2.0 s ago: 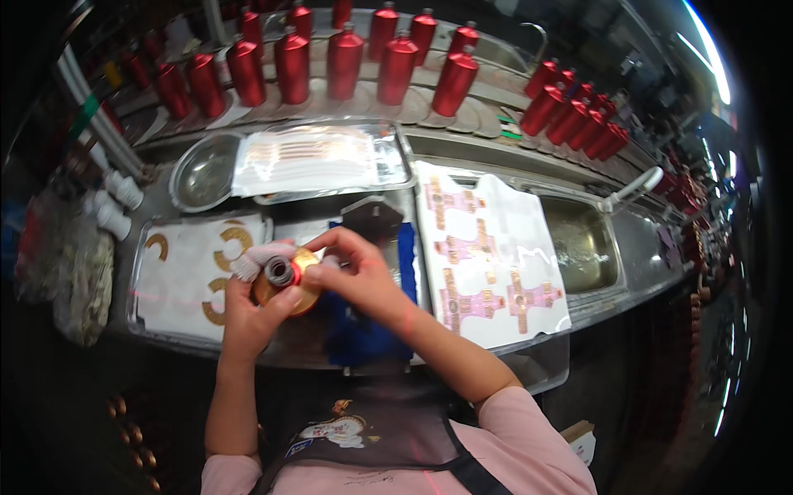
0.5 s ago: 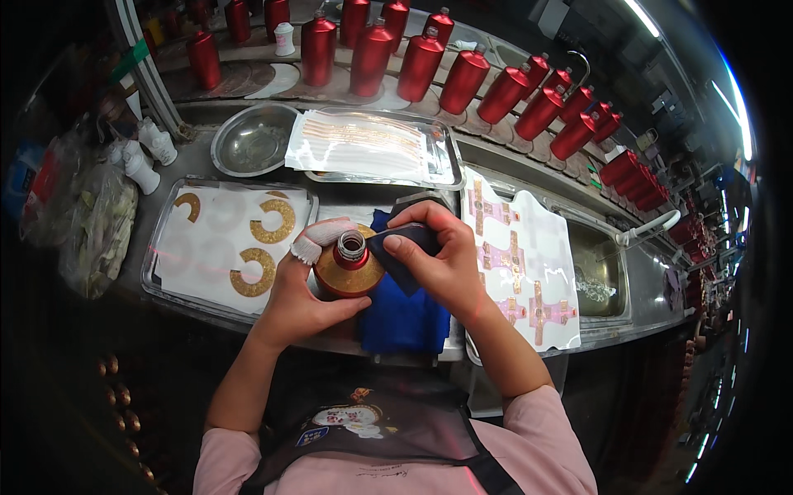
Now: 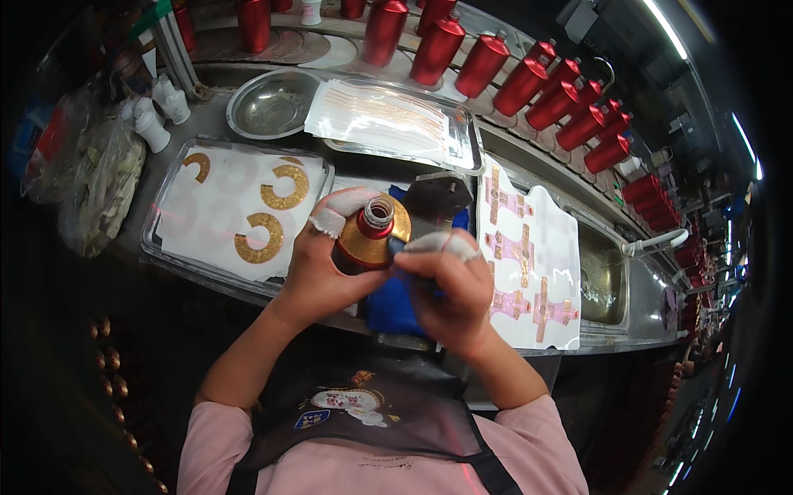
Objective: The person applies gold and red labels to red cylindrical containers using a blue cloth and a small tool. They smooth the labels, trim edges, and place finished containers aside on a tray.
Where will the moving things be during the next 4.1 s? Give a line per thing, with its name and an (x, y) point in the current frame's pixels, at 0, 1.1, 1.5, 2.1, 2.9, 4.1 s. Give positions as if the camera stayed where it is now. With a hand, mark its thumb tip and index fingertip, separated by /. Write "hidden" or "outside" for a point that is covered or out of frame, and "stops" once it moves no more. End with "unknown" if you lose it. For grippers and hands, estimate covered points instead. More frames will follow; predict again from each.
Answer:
dark blue flat scraper: (398, 246) hidden hidden hidden hidden (332, 261)
left hand: (390, 269)/(375, 200) (376, 270)/(352, 204) (381, 272)/(353, 206) (388, 267)/(353, 202) (391, 272)/(350, 194) (365, 256)/(326, 211)
right hand: (401, 270)/(399, 257) (398, 279)/(407, 269) (395, 287)/(405, 280) (378, 288)/(382, 276) (371, 279)/(372, 261) (339, 294)/(332, 276)

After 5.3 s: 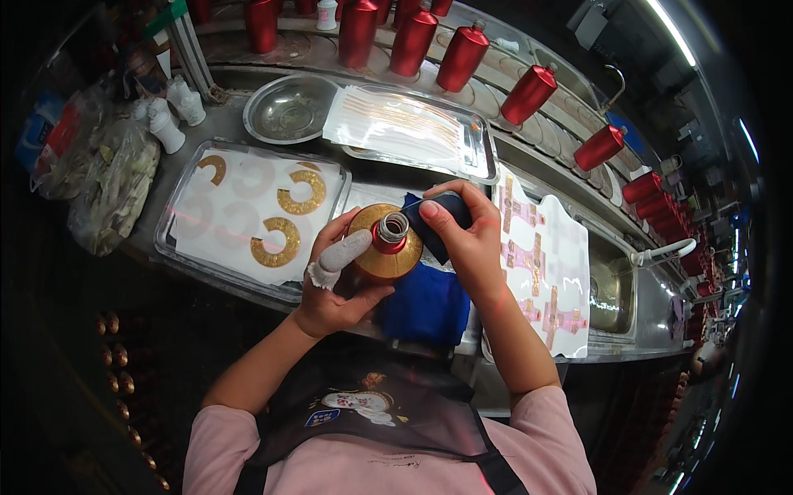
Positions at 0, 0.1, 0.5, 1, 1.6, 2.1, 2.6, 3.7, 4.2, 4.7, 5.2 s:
red bottle with gold shoulder: (383, 247) (380, 244) (388, 253) (391, 262) (382, 256) (351, 242) (329, 239) (287, 244) (325, 239) (396, 261) (378, 273)
dark blue flat scraper: (437, 220) (437, 216) (451, 219) (419, 201) (388, 156) (424, 245) (523, 281) hidden hidden hidden hidden
left hand: (389, 289)/(371, 233) (386, 282)/(365, 230) (413, 290)/(371, 237) (379, 296)/(370, 217) (365, 302)/(355, 215) (354, 265)/(321, 217) (328, 248)/(291, 205) (274, 263)/(237, 227) (313, 261)/(289, 227) (366, 290)/(370, 268) (391, 306)/(348, 237)
right hand: (420, 208)/(427, 200) (419, 204)/(425, 197) (438, 203)/(444, 196) (402, 204)/(407, 197) (375, 178)/(386, 161) (402, 254)/(414, 242) (519, 287)/(526, 266) (640, 273)/(643, 261) (616, 322)/(624, 313) (550, 314)/(555, 291) (423, 321)/(418, 285)

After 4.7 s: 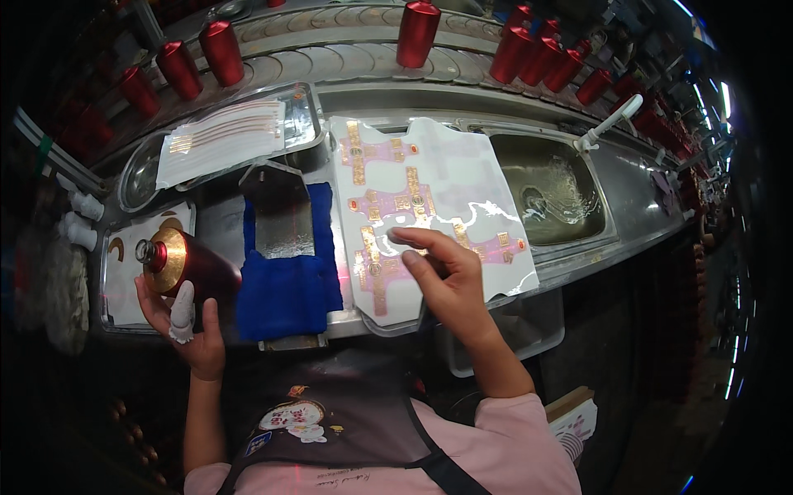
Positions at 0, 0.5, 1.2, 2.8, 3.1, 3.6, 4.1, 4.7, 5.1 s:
red bottle with gold shoulder: (192, 269) (197, 283) (253, 295) (253, 269) (253, 269) (253, 269) (254, 265) (258, 265) (260, 262)
thin gold label strip: hidden hidden hidden (266, 139) (280, 242) (298, 323) (308, 319) (313, 319) (307, 318)
small slim metal tool: hidden hidden hidden (323, 177) (392, 293) hidden hidden hidden hidden
left hand: (205, 301)/(173, 283) (244, 308)/(187, 261) (280, 263)/(257, 222) (242, 130)/(243, 105) (242, 244)/(232, 197) (267, 325)/(248, 292) (288, 327)/(251, 272) (285, 318)/(238, 260) (276, 318)/(236, 259)
right hand: (404, 258)/(396, 227) (241, 315)/(201, 283) (321, 367)/(308, 291) (273, 152)/(265, 130) (328, 246)/(333, 246) (327, 321)/(336, 321) (335, 315)/(344, 316) (347, 319)/(356, 319) (343, 316)/(349, 319)

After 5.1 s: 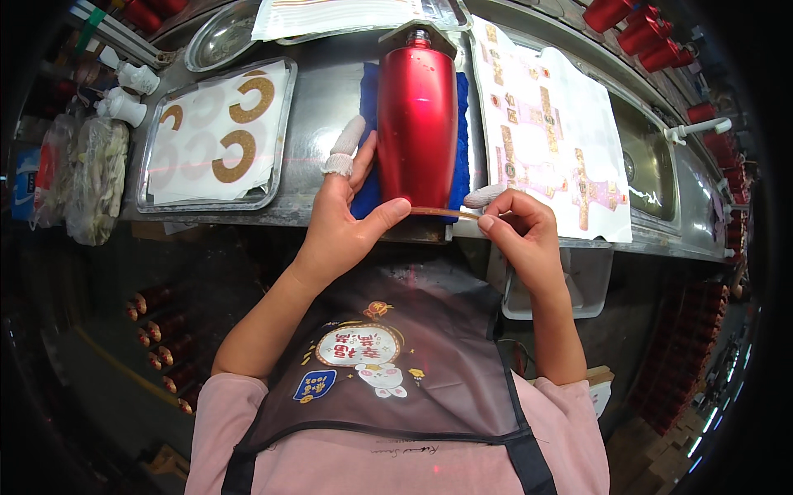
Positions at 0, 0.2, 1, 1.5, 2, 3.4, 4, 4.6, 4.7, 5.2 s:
thin gold label strip: (442, 212) (438, 212) (441, 212) (440, 213) (435, 212) hidden (427, 213) (427, 210) (440, 211) (426, 212)
left hand: (406, 204)/(359, 125) (394, 199)/(358, 128) (404, 205)/(363, 129) (403, 208)/(362, 131) (405, 236)/(396, 177) (426, 213)/(452, 188) (375, 237)/(384, 204) (424, 218)/(449, 195) (426, 213)/(447, 178) (378, 239)/(386, 203)
right hand: (482, 218)/(487, 223) (482, 219)/(489, 225) (479, 218)/(486, 224) (477, 219)/(486, 225) (473, 216)/(479, 221) (460, 210)/(466, 212) (473, 219)/(482, 225) (462, 213)/(471, 215) (459, 215)/(468, 215) (472, 219)/(479, 222)

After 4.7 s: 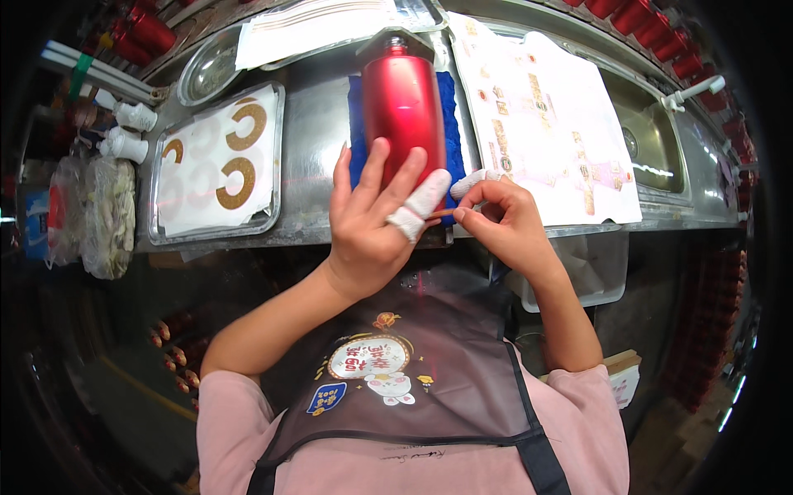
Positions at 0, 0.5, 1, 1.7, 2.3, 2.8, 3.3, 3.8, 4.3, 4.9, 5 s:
thin gold label strip: (439, 214) (424, 217) (442, 213) (423, 220) (439, 214) (419, 220) (433, 215) (415, 220) (426, 217) (415, 221) (416, 221)
left hand: (425, 217)/(439, 181) (382, 249)/(384, 213) (406, 231)/(428, 210) (381, 249)/(383, 213) (405, 229)/(434, 209) (389, 244)/(384, 200) (390, 236)/(416, 213) (394, 233)/(385, 183) (384, 239)/(408, 211) (395, 237)/(379, 185) (389, 250)/(378, 203)
right hand: (459, 216)/(468, 215) (471, 218)/(479, 220) (464, 211)/(471, 212) (472, 224)/(481, 224) (467, 213)/(474, 215) (461, 222)/(469, 223) (461, 213)/(469, 214) (455, 223)/(462, 222) (464, 215)/(470, 218) (457, 222)/(466, 224) (460, 222)/(468, 225)

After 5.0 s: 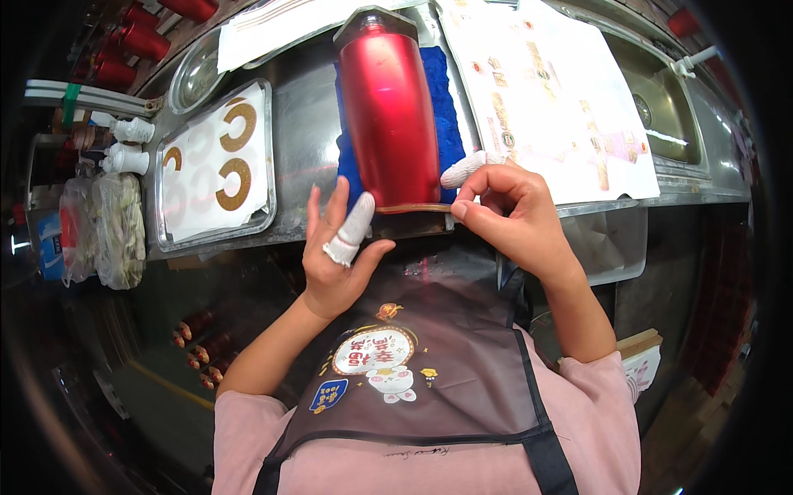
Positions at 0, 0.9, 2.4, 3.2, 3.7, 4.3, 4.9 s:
small slim metal tool: (499, 270) (490, 256) hidden hidden (419, 269) (420, 265) (424, 264)
left hand: (389, 239)/(372, 193) (400, 213)/(373, 158) (388, 243)/(375, 201) (385, 236)/(380, 199) (385, 236)/(381, 200) (387, 232)/(388, 201) (391, 226)/(401, 196)
right hand: (459, 207)/(469, 209) (452, 199)/(459, 201) (394, 203)/(429, 160) (395, 204)/(432, 155) (408, 198)/(432, 159) (411, 193)/(430, 156) (423, 191)/(431, 159)

